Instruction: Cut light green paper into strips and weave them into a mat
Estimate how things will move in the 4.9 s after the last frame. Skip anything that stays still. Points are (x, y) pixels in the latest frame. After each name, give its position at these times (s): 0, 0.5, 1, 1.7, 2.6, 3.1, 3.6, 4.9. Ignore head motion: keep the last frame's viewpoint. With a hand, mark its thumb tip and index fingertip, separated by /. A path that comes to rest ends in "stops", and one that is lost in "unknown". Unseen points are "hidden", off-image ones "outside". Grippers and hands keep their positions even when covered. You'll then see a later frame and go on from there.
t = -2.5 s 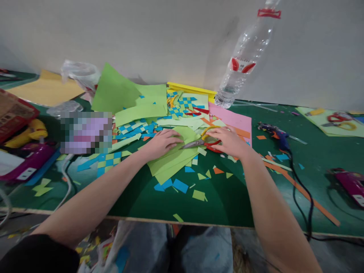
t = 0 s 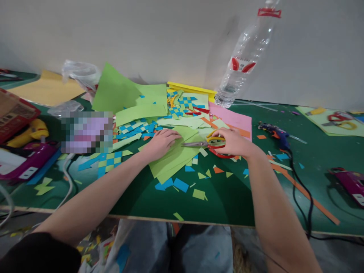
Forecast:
right hand: (216, 149)/(211, 139) (215, 148)/(212, 138) (215, 149)/(212, 140) (208, 149)/(204, 141) (213, 148)/(209, 140) (210, 148)/(205, 140) stops

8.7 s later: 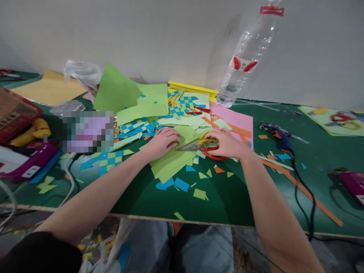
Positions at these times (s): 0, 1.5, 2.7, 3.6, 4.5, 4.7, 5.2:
left hand: (177, 144)/(180, 145) (177, 144)/(184, 140) (170, 143)/(185, 143) (173, 142)/(183, 140) stops

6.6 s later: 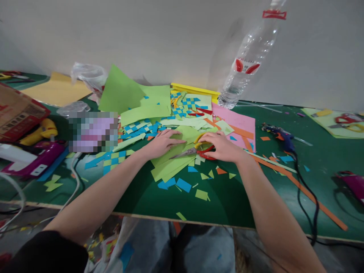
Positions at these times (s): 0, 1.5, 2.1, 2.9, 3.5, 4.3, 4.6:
scissors with red and yellow handles: (197, 150) (219, 131) (226, 132) stops
bunch of light green paper strips: (189, 140) (189, 140) (191, 133) (187, 131) (186, 137) stops
left hand: (174, 143)/(186, 142) (173, 140)/(179, 135) (173, 141)/(178, 135) (180, 141)/(179, 125) (181, 142)/(180, 129) (173, 135)/(179, 132) (178, 135)/(180, 134)
right hand: (204, 153)/(198, 144) (222, 135)/(229, 125) (205, 139)/(200, 132) (188, 151)/(184, 133) (191, 147)/(190, 126) (193, 145)/(189, 128) (194, 145)/(188, 130)

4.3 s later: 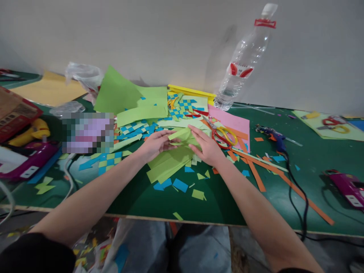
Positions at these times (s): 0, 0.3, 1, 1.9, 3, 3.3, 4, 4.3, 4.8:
left hand: (170, 135)/(175, 132) (174, 135)/(176, 134) (178, 146)/(182, 145) (179, 148)/(181, 135) (172, 139)/(177, 135) (173, 137)/(177, 134) (176, 141)/(175, 140) (176, 140)/(174, 134) (176, 139)/(174, 139)
right hand: (190, 146)/(186, 129) (190, 145)/(185, 130) (188, 146)/(188, 132) (191, 145)/(191, 145) (193, 143)/(192, 146) (192, 144)/(192, 146) (188, 144)/(193, 141) (193, 139)/(194, 139) (192, 139)/(194, 139)

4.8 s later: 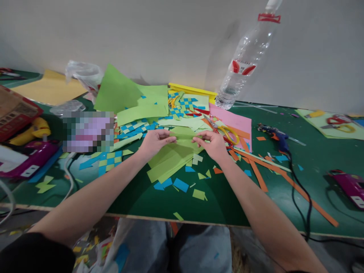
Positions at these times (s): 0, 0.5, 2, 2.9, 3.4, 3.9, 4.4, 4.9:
bunch of light green paper strips: (184, 138) (185, 138) (184, 136) (185, 134) (187, 138) (184, 138) (180, 134) (188, 125)
left hand: (177, 138)/(175, 138) (175, 136)/(175, 138) (173, 135)/(173, 134) (167, 128)/(170, 126) (171, 142)/(173, 139) (170, 139)/(173, 141) (166, 134)/(171, 128) (174, 138)/(178, 136)
right hand: (193, 139)/(195, 139) (194, 139)/(195, 138) (195, 138)/(195, 137) (200, 134)/(199, 135) (202, 137)/(200, 139) (199, 139)/(195, 138) (193, 143)/(188, 142) (191, 142)/(187, 130)

